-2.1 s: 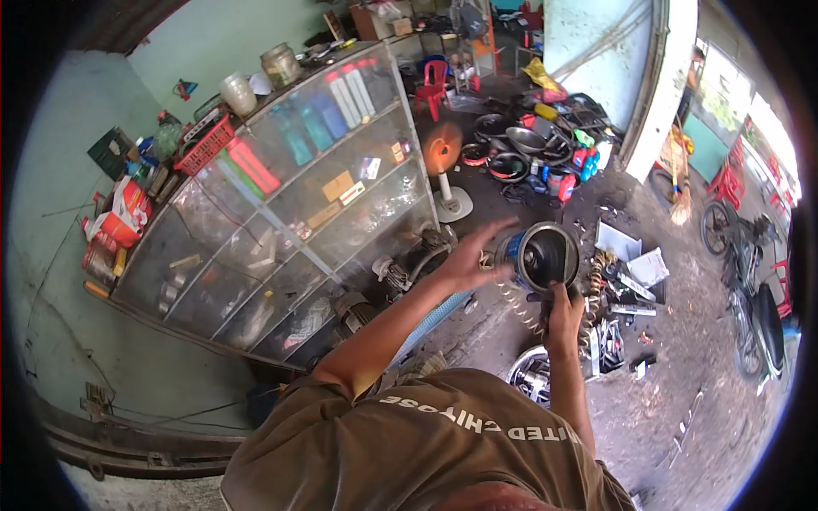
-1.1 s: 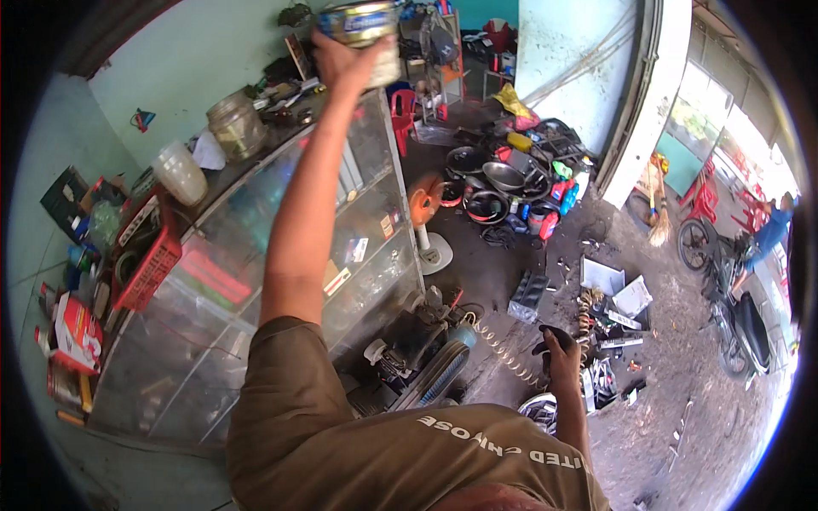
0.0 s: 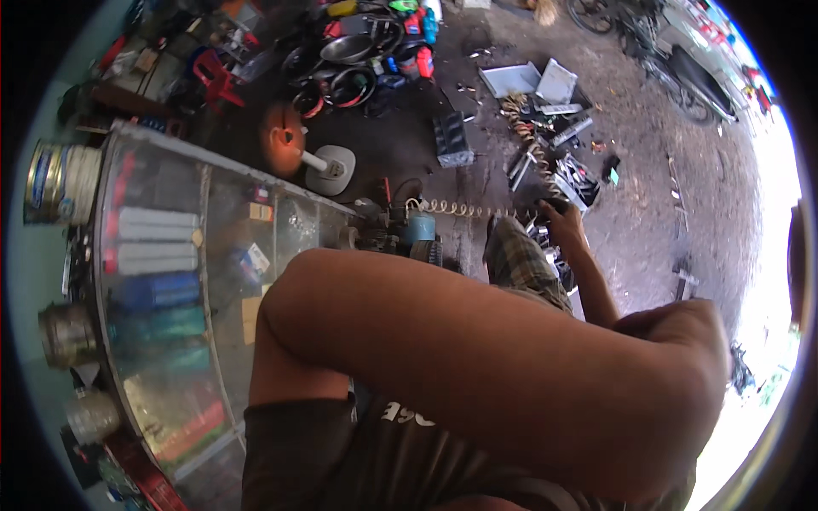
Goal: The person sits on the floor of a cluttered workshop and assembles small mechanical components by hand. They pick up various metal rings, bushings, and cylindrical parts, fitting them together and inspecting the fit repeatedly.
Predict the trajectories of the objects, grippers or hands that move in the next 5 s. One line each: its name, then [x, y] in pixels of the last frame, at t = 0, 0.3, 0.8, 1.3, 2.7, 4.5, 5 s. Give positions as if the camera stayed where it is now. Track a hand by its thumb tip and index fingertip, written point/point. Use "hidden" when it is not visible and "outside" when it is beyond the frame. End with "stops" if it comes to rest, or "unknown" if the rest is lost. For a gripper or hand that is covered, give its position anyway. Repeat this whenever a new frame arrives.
steel cylindrical coupler: hidden hidden hidden [528, 29] hidden [464, 46] [467, 42]
left hand: [630, 414]/[630, 402] [650, 356]/[650, 342] [539, 108]/[540, 98] [532, 28]/[524, 21] [436, 93]/[437, 100] [464, 46]/[467, 42] [469, 44]/[465, 40]
right hand: [541, 203]/[539, 204] [567, 200]/[564, 203] [554, 123]/[547, 130] [548, 29]/[515, 24] [488, 111]/[489, 112] [467, 48]/[457, 48] [473, 42]/[470, 43]

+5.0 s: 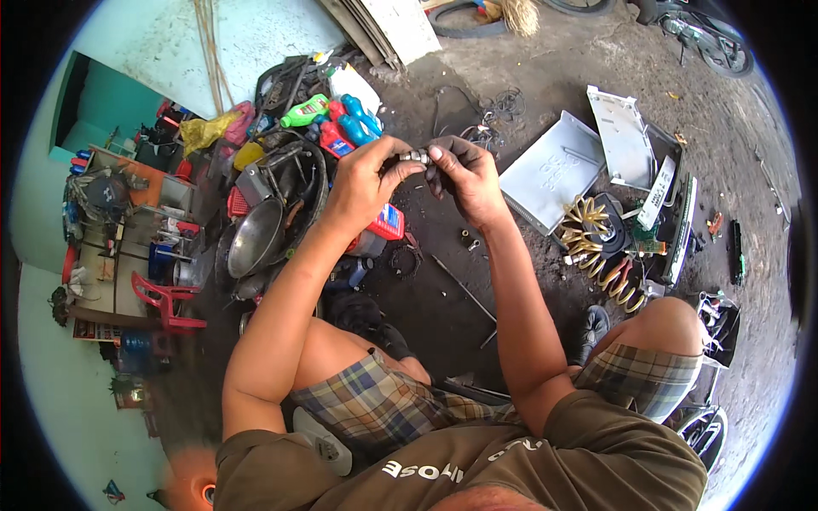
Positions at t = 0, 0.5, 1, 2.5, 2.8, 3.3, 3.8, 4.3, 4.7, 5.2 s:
steel cylindrical coupler: [414, 156] [427, 151] [468, 156] [478, 155] [484, 154] [457, 159] [459, 180] [457, 182] [444, 173] [440, 166]
small pointed metal blade tool: hidden hidden hidden [516, 272] [516, 272] [516, 272] [516, 272] [508, 284] [503, 228] [505, 201]
left hand: [420, 164]/[406, 156] [410, 137]/[408, 169] [440, 147]/[446, 147] [474, 163]/[478, 145] [475, 159]/[478, 144] [466, 174]/[466, 154] [463, 189]/[459, 173] [457, 190]/[458, 173] [444, 181]/[446, 166] [441, 177]/[444, 159]
right hand: [433, 150]/[425, 155] [427, 164]/[429, 144] [479, 165]/[472, 144] [490, 156]/[476, 147] [490, 153]/[477, 146] [488, 154]/[467, 149] [504, 266]/[504, 264] [501, 271]/[502, 267] [473, 209]/[486, 207] [464, 180]/[471, 173]

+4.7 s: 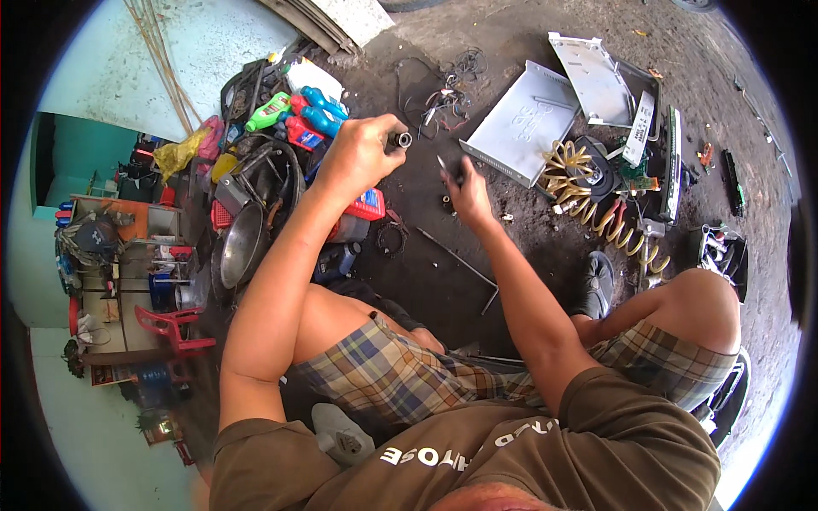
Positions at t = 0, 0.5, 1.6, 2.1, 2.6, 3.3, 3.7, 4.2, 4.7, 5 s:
steel cylindrical coupler: [401, 139] [396, 133] [407, 142] [410, 142] [406, 137] [404, 126] [399, 122] [399, 130] stops
small pointed metal blade tool: [446, 170] [425, 132] [443, 144] [443, 147] [434, 141] [445, 143] [443, 142] [514, 245] stops
left hand: [403, 147]/[401, 131] [399, 144]/[398, 125] [407, 152]/[412, 129] [407, 155]/[412, 132] [409, 153]/[407, 129] [402, 142]/[403, 118] [401, 138]/[401, 112] [402, 144]/[404, 120] [410, 148]/[412, 122] [407, 149]/[399, 129]
right hand: [446, 174]/[460, 169] [423, 142]/[430, 134] [413, 150]/[422, 138] [413, 150]/[426, 156] [415, 140]/[416, 128] [445, 122]/[421, 112] [444, 128]/[418, 116] [464, 206]/[468, 210] [464, 175]/[464, 175] [441, 135]/[436, 130]

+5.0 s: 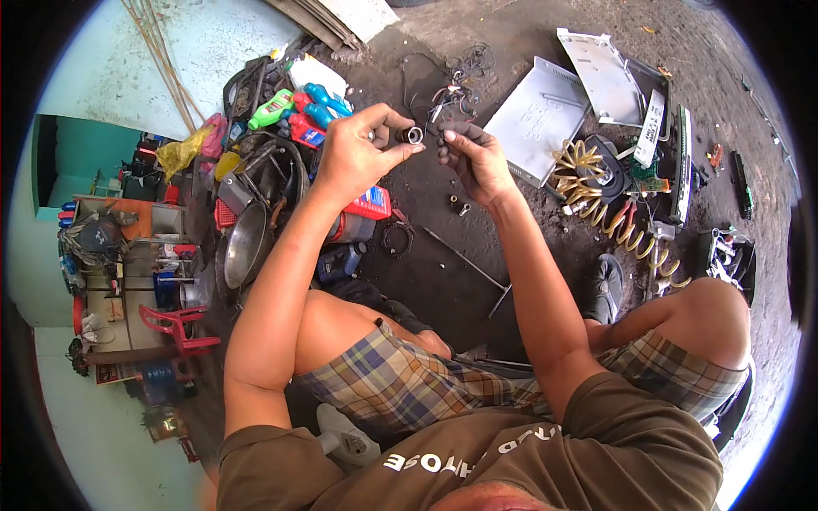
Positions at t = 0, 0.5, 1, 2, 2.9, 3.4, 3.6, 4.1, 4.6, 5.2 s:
steel cylindrical coupler: [412, 134] [401, 131] [407, 143] hidden hidden hidden hidden [475, 244] stops
brass fitting: [482, 198] [482, 198] [482, 198] [482, 198] [446, 179] [408, 139] [398, 133] [406, 141] [404, 130] [382, 132]
left hand: [414, 149]/[407, 129] [405, 142]/[395, 130] [407, 155]/[406, 135] [442, 156]/[432, 150] [411, 147]/[416, 152] [400, 133]/[398, 133] [391, 123]/[394, 127] [406, 128]/[406, 134] [402, 119]/[405, 123] [379, 112]/[389, 119]
right hand: [450, 134]/[445, 130] [425, 132]/[420, 135] [416, 146]/[416, 148] [469, 216]/[486, 220] [441, 182]/[454, 181] [399, 144]/[410, 135] [424, 133]/[425, 124] [460, 131]/[442, 125] [442, 119]/[430, 109] [400, 113]/[402, 109]

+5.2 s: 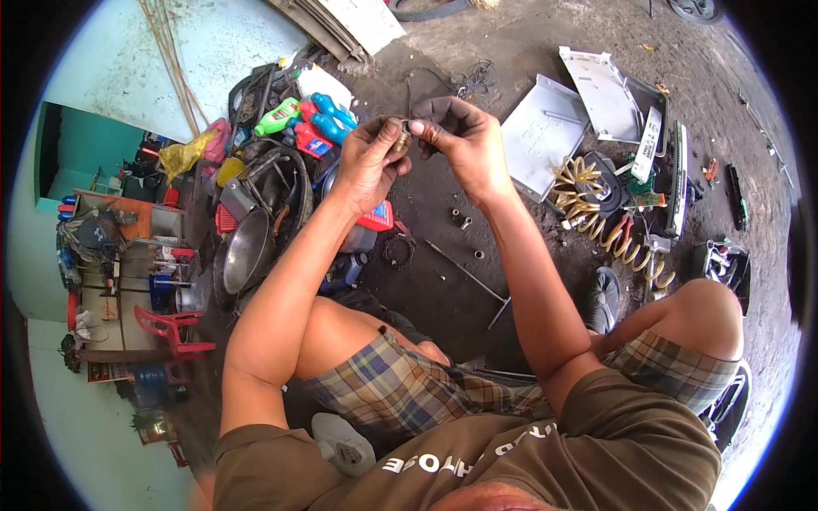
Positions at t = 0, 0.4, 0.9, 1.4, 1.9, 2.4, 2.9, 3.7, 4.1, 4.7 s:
brass fitting: [400, 142] [398, 142] [401, 123] [410, 118] [417, 115] [417, 117] [422, 124] [419, 120] [431, 133] [436, 134]
left hand: [393, 123]/[401, 130] [390, 120]/[393, 131] [396, 122]/[404, 121] [402, 118]/[414, 118] [407, 116]/[420, 113] [409, 122]/[420, 121] [416, 127]/[424, 123] [419, 123]/[430, 127] [429, 140]/[433, 132] [432, 140]/[440, 137]
right hand: [414, 125]/[416, 121] [411, 132]/[415, 118] [411, 130]/[418, 117] [416, 130]/[419, 117] [423, 124]/[423, 115] [425, 126]/[424, 116] [426, 131]/[432, 126] [428, 123]/[433, 111] [438, 128]/[446, 122] [497, 189]/[495, 189]

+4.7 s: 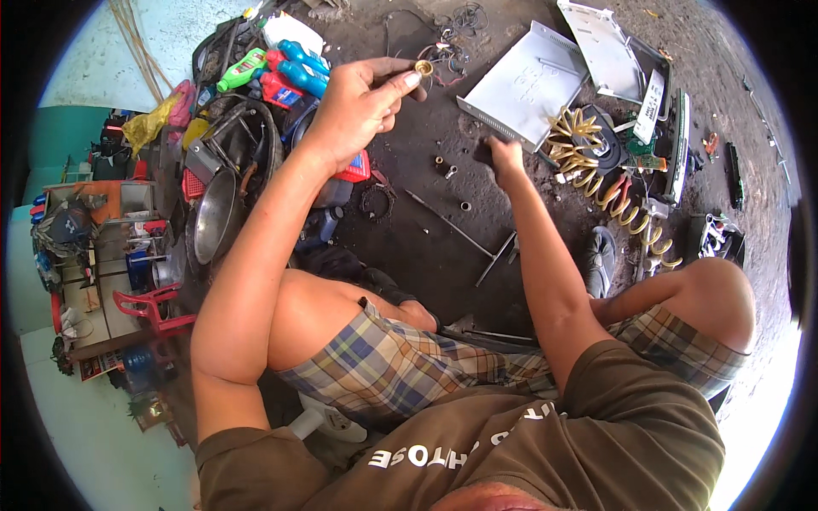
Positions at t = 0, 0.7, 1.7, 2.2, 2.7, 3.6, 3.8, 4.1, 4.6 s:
brass fitting: [423, 69] [411, 73] [365, 67] [373, 57] [369, 50] [363, 45] [359, 44] [351, 42] [351, 40]
small dark rubber washer: hidden hidden [405, 95] [417, 59] [409, 49] [400, 39] [398, 36] [391, 32] [391, 32]
left hand: [418, 76]/[426, 74] [406, 82]/[412, 80] [360, 76]/[378, 61] [396, 64]/[397, 49] [396, 54]/[397, 38] [384, 49]/[389, 29] [381, 47]/[389, 28] [376, 44]/[386, 25] [376, 43]/[382, 26]
right hand: [485, 137]/[483, 137] [461, 161]/[464, 150] [419, 85]/[407, 92] [440, 49]/[419, 61] [426, 51]/[415, 48] [405, 51]/[415, 28] [404, 49]/[413, 26] [402, 49]/[411, 22] [402, 51]/[411, 19]

